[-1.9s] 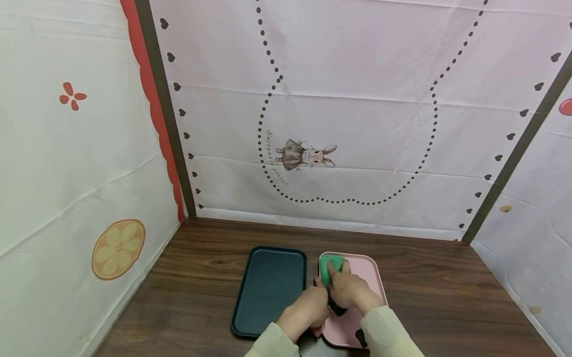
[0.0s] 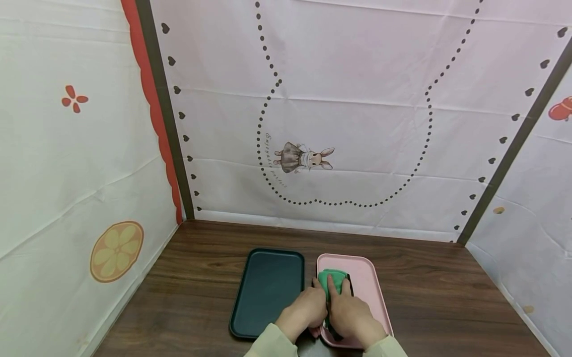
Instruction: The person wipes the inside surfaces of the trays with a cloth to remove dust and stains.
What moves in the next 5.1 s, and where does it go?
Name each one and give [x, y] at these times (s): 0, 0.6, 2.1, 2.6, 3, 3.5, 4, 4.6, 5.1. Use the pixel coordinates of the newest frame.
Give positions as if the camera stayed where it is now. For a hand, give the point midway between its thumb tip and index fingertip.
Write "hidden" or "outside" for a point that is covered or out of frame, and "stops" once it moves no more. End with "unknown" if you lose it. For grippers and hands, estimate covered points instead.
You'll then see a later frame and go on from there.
green cloth: [335, 287] [337, 289] [340, 292] [344, 294] [348, 295] [355, 296] [360, 297] stops
right hand: [317, 289] [319, 294] [322, 293] [328, 294] [332, 296] [338, 298] [343, 299] stops

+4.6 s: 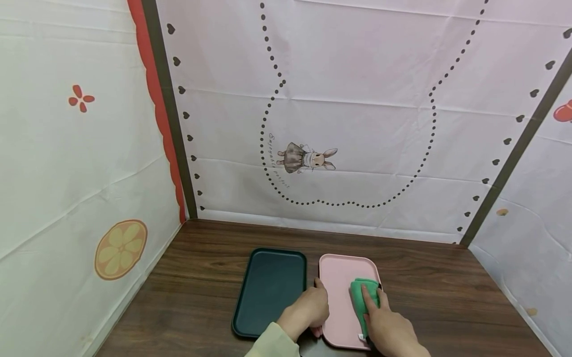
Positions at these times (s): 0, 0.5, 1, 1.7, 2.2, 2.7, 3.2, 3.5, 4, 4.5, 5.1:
green cloth: [365, 297] [365, 298] [365, 298] [363, 292] [362, 286] [361, 281] [359, 277] [358, 275] [358, 275] [357, 275] [350, 274]
right hand: [349, 300] [350, 300] [349, 299] [348, 291] [347, 284] [347, 278] [345, 273] [345, 273] [345, 272] [343, 272] [337, 271]

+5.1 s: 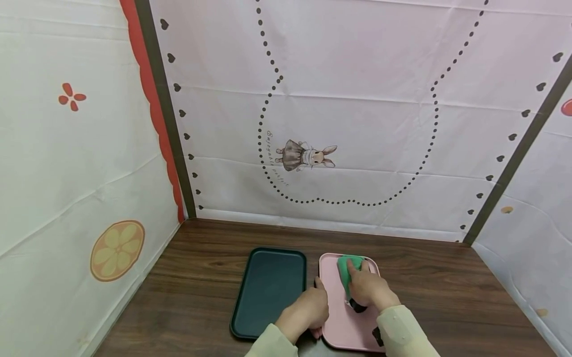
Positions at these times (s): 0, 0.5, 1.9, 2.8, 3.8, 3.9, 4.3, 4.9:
green cloth: [350, 274] [342, 272] [332, 271] [332, 273] [334, 281] [334, 281] [335, 285] [337, 290]
right hand: [337, 270] [330, 269] [319, 268] [318, 271] [318, 282] [318, 282] [319, 286] [322, 294]

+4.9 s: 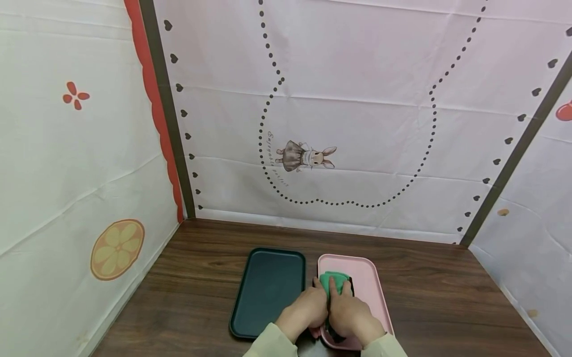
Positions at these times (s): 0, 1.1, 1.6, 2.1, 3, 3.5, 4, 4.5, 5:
green cloth: [335, 289] [336, 290] [338, 292] [343, 294] [353, 297] [358, 297] stops
right hand: [320, 292] [322, 296] [325, 296] [328, 295] [337, 299] [341, 300] [343, 301] [344, 299] [343, 295]

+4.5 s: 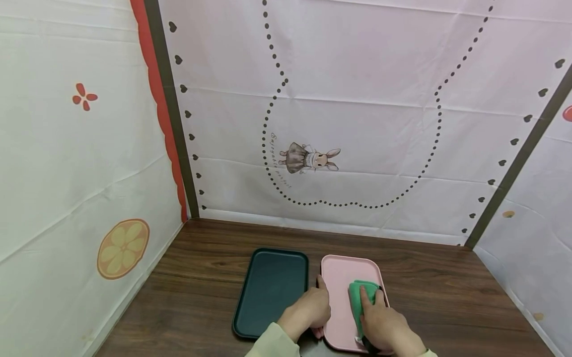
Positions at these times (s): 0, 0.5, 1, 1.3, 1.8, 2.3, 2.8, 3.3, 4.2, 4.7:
green cloth: [364, 299] [364, 297] [363, 293] [362, 290] [362, 286] [360, 282] [359, 279] [359, 277] [353, 277] [347, 276]
right hand: [348, 301] [347, 297] [347, 292] [346, 289] [346, 284] [346, 280] [345, 276] [344, 273] [338, 272] [333, 272]

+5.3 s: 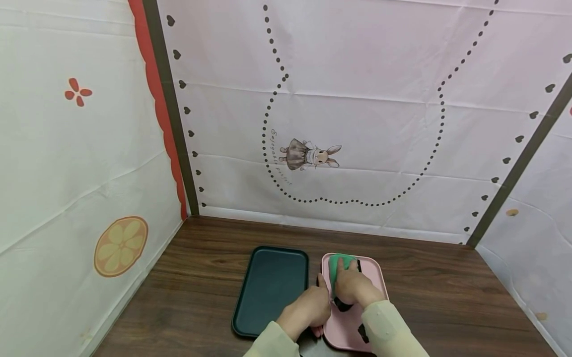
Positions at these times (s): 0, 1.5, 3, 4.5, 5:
green cloth: [341, 273] [336, 273] [338, 282] [342, 294] [343, 294]
right hand: [327, 271] [321, 272] [323, 284] [326, 298] [327, 300]

